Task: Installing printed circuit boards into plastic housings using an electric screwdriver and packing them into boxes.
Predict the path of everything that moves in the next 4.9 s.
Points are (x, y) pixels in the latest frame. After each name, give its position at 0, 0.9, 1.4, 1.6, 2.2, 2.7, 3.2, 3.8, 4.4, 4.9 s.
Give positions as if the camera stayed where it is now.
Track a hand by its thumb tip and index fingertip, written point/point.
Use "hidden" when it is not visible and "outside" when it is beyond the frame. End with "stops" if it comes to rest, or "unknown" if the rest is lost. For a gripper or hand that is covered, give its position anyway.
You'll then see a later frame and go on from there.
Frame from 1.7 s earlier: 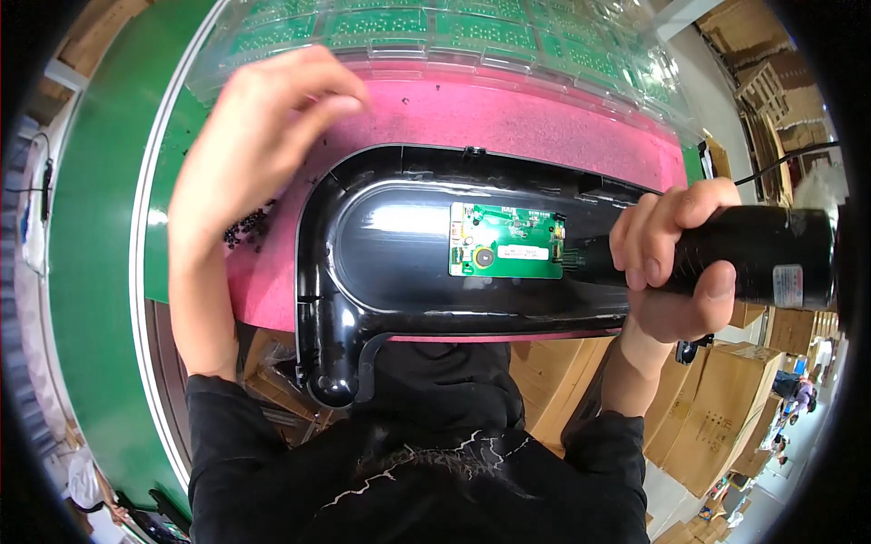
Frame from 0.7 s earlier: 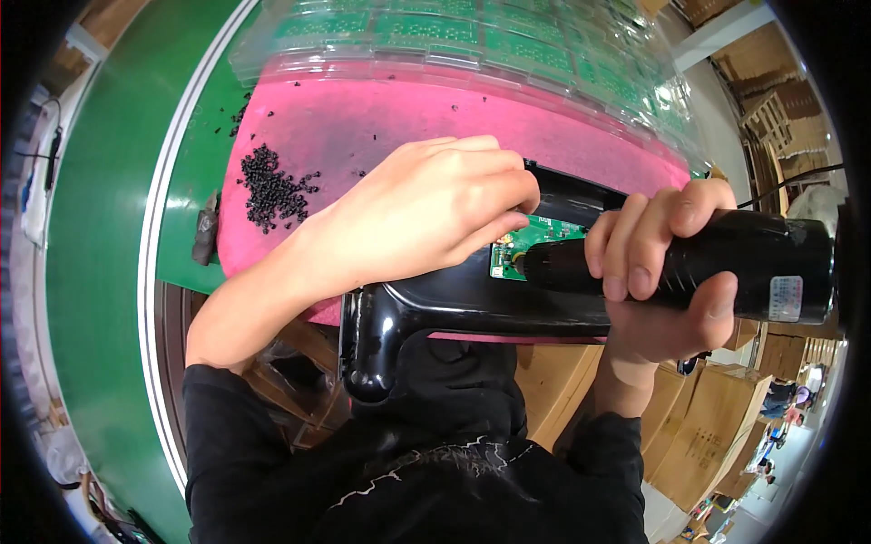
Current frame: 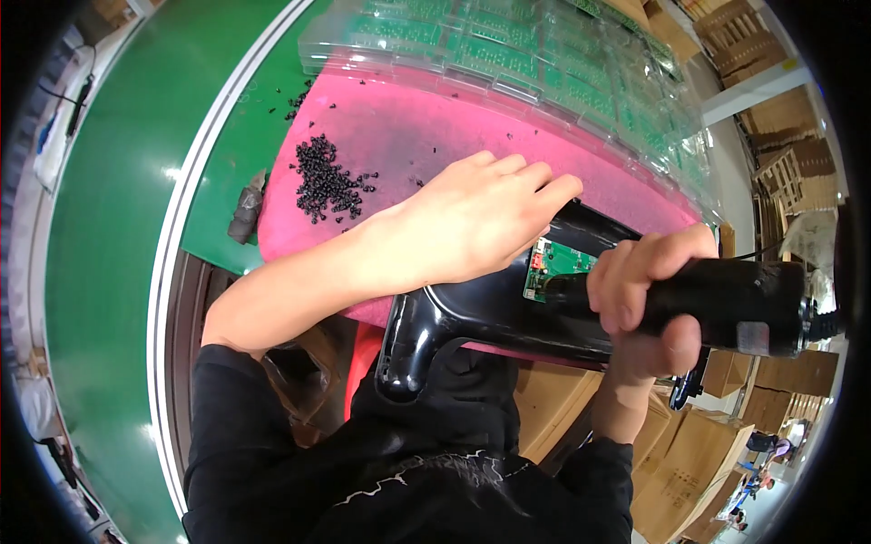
black plastic housing with fitted circuit board: (531, 299) (612, 314) (218, 9) hidden (94, 195) (73, 268) stops
black electric screwdriver: (687, 302) (696, 237) stops
black plastic housing: hidden (600, 426) (600, 426) (600, 426) (594, 420) (589, 404) (554, 397) (675, 455) (624, 307) (605, 286)
left hand: (534, 227)/(556, 191) (499, 219)/(493, 203) unknown
right hand: (695, 341)/(669, 261) (719, 393)/(732, 385) (535, 423)/(539, 432) (528, 433)/(534, 440) (549, 414)/(561, 415) (541, 408)/(539, 408) (532, 414)/(534, 422) (689, 474)/(678, 466) (672, 305)/(672, 298) (678, 98)/(676, 89)

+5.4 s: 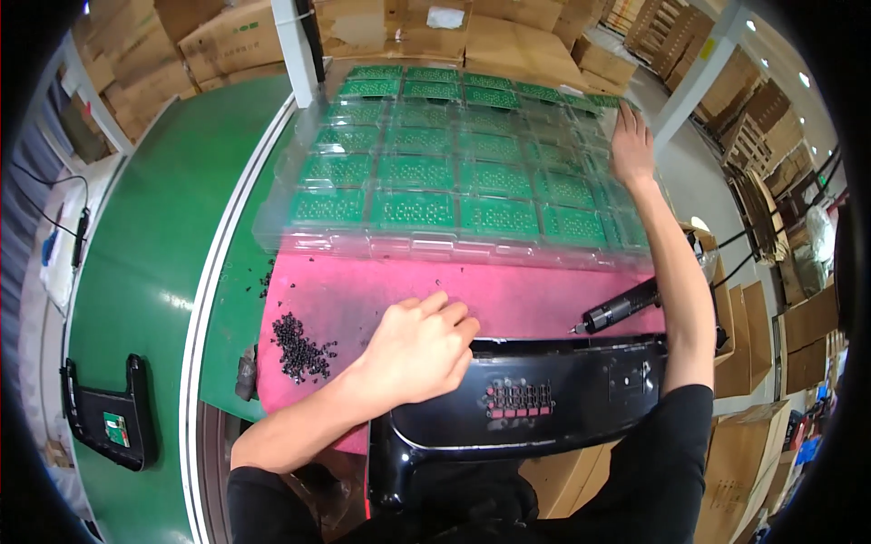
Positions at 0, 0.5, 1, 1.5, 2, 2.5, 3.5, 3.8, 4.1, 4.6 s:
black electric screwdriver: (629, 303) (629, 303) (629, 303) (629, 303) (629, 303) (629, 303) (629, 303) (629, 303) (629, 303) (636, 281)
black plastic housing: (524, 398) (506, 392) stops
green circuit board: (606, 105) (554, 320) (513, 451) (519, 435) (513, 401) (505, 388) (503, 390) (502, 389) (511, 394) (502, 390)
left hand: (456, 348)/(456, 335) (501, 360)/(528, 322) (471, 456)/(492, 452) (479, 439)/(508, 406) (457, 424)/(487, 371) (452, 416)/(475, 364) (449, 420)/(473, 368) (451, 422)/(473, 370) (457, 412)/(466, 372) (323, 344)/(320, 322)
right hand: (624, 147)/(622, 115) (571, 432)/(572, 337) (570, 435)/(571, 427) (574, 424)/(571, 411) (551, 428)/(558, 374) (545, 412)/(552, 362) (543, 413)/(549, 364) (547, 411)/(552, 362) (556, 414)/(561, 354) (686, 271)/(683, 247)

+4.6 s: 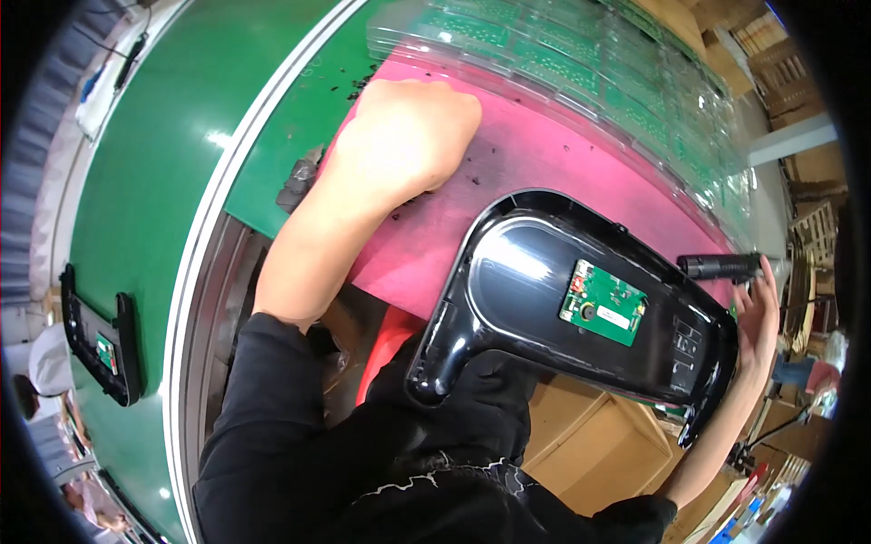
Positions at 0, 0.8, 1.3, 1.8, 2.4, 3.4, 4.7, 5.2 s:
black electric screwdriver: (719, 267) (704, 188) (764, 302) (754, 361) (764, 326) (778, 377) (758, 341) (749, 321)
left hand: (419, 173)/(427, 145) (409, 157)/(423, 146) (602, 254)/(616, 242) (600, 280)/(615, 265) (566, 268)/(590, 269) (595, 281)/(615, 284) (602, 267)/(611, 252) (593, 267)/(605, 249)
right hand: (765, 280)/(766, 258) (693, 185)/(735, 170) (832, 322)/(822, 271) (772, 479)/(800, 381) (779, 327)/(763, 288) (791, 422)/(785, 364) (806, 428)/(810, 340) (807, 395)/(800, 309)

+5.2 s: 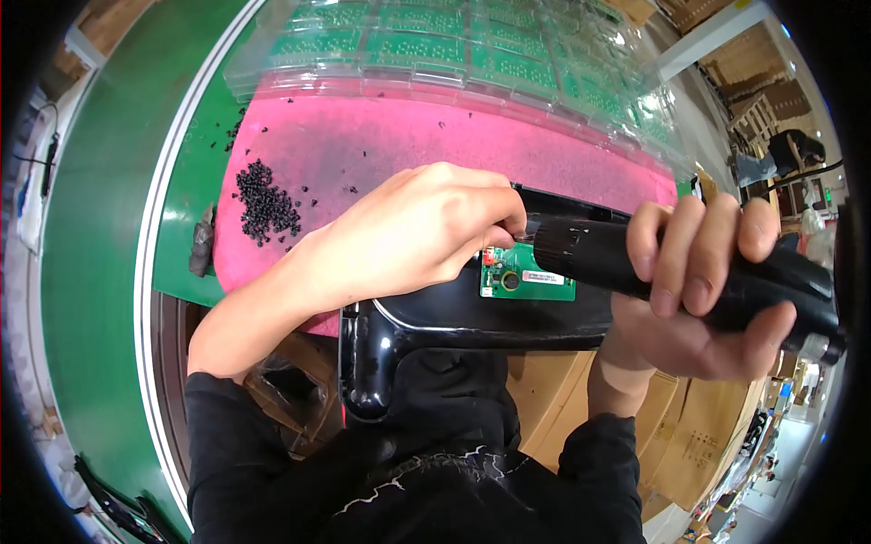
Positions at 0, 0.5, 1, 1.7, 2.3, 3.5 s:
black electric screwdriver: (680, 272) (658, 236) (660, 243) (683, 314) (706, 298) (666, 313)
left hand: (496, 244)/(503, 221) (460, 249)/(462, 236) (477, 256)/(489, 231) (500, 259)/(528, 231) (338, 196)/(336, 182) (499, 270)/(512, 249)
right hand: (787, 336)/(752, 236) (667, 238)/(633, 187) (688, 264)/(648, 197) (763, 385)/(749, 296) (742, 304)/(708, 256) (755, 432)/(765, 315)

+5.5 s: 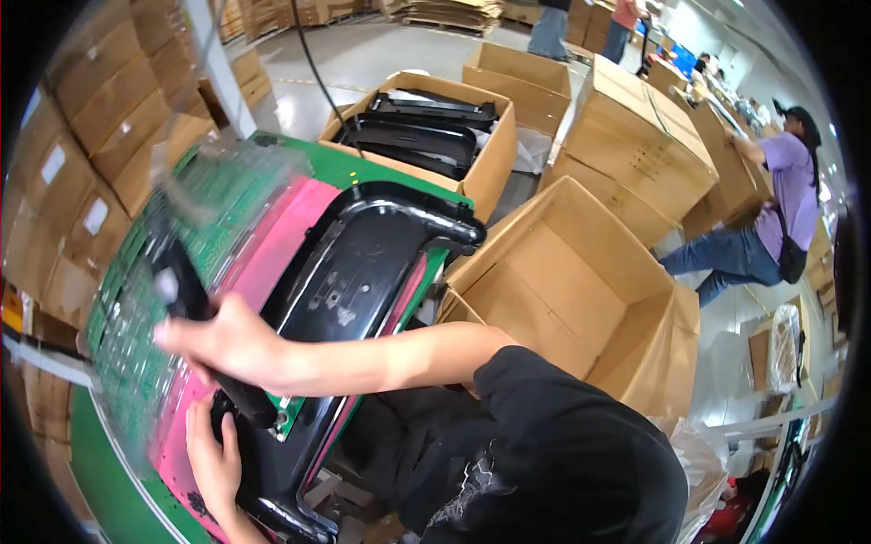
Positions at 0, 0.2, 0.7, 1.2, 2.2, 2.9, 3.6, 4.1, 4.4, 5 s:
black electric screwdriver: (204, 324) (227, 247) (265, 237) stops
black plastic housing: (327, 320) (321, 325) (322, 326) (110, 303) outside hidden hidden hidden hidden hidden
green circuit board: (283, 411) (281, 404) (286, 409) (175, 498) outside hidden hidden hidden hidden hidden
large open cardboard box: (572, 292) (572, 292) (572, 292) (558, 297) (521, 291) (567, 303) (607, 307) (600, 284) (592, 300) (589, 295)
small dark tape-wrapped tool: (204, 541) (204, 541) (204, 541) (204, 541) (204, 541) hidden hidden (265, 419) (289, 407) (292, 396)
left hand: (224, 422)/(208, 402) (220, 429)/(208, 413) (223, 430)/(219, 437) outside outside (192, 537)/(177, 533) (242, 435)/(227, 432) (265, 418)/(259, 404) (279, 406)/(280, 390) (293, 392)/(296, 379)
right hand: (169, 349)/(185, 348) (208, 248)/(225, 233) (464, 290)/(483, 265) (493, 374)/(507, 364) (500, 362)/(509, 355) (509, 369)/(519, 362) (611, 286)/(630, 295) (577, 297)/(595, 302) (522, 349)/(540, 345) (529, 362)/(543, 357)

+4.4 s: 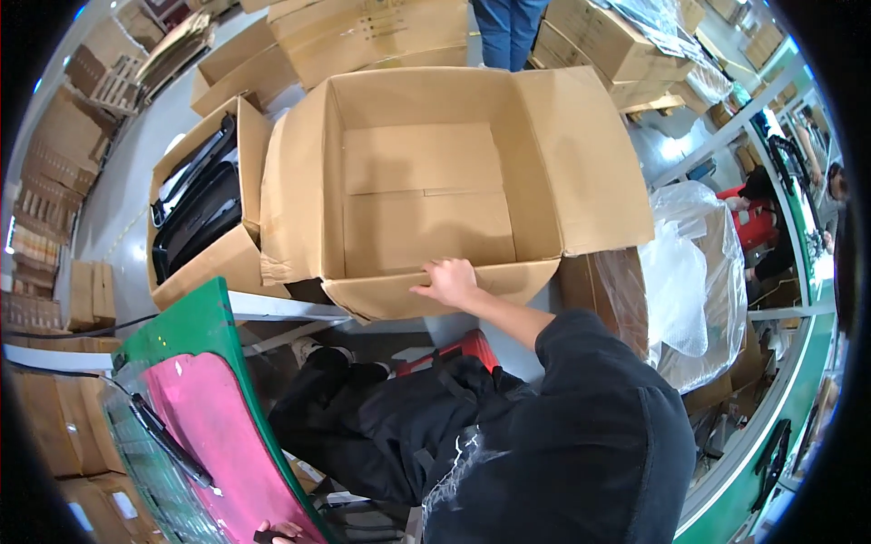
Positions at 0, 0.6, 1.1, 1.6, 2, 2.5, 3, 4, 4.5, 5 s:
large open cardboard box: (435, 190) (427, 190) (433, 196) (431, 196) (430, 193) (427, 193) (453, 140) (418, 118) (425, 132) (427, 135)
small dark tape-wrapped tool: (268, 536) (273, 516) (283, 509) (291, 505) hidden hidden hidden (371, 141) (373, 134) (358, 142)
left hand: (270, 535)/(265, 523) (273, 515)/(269, 504) (286, 508)/(275, 498) (295, 507)/(283, 497) (286, 501)/(282, 488) (287, 446)/(297, 441) (249, 373)/(272, 382) (379, 124)/(370, 123) (381, 123)/(373, 119) (371, 129)/(358, 125)
right hand: (415, 291)/(428, 270) (430, 297)/(442, 277) (423, 298)/(436, 280) (422, 293)/(433, 276) (424, 300)/(438, 283) (428, 311)/(438, 301) (379, 262)/(395, 240) (499, 333)/(507, 327) (513, 367)/(510, 367) (554, 366)/(545, 369)

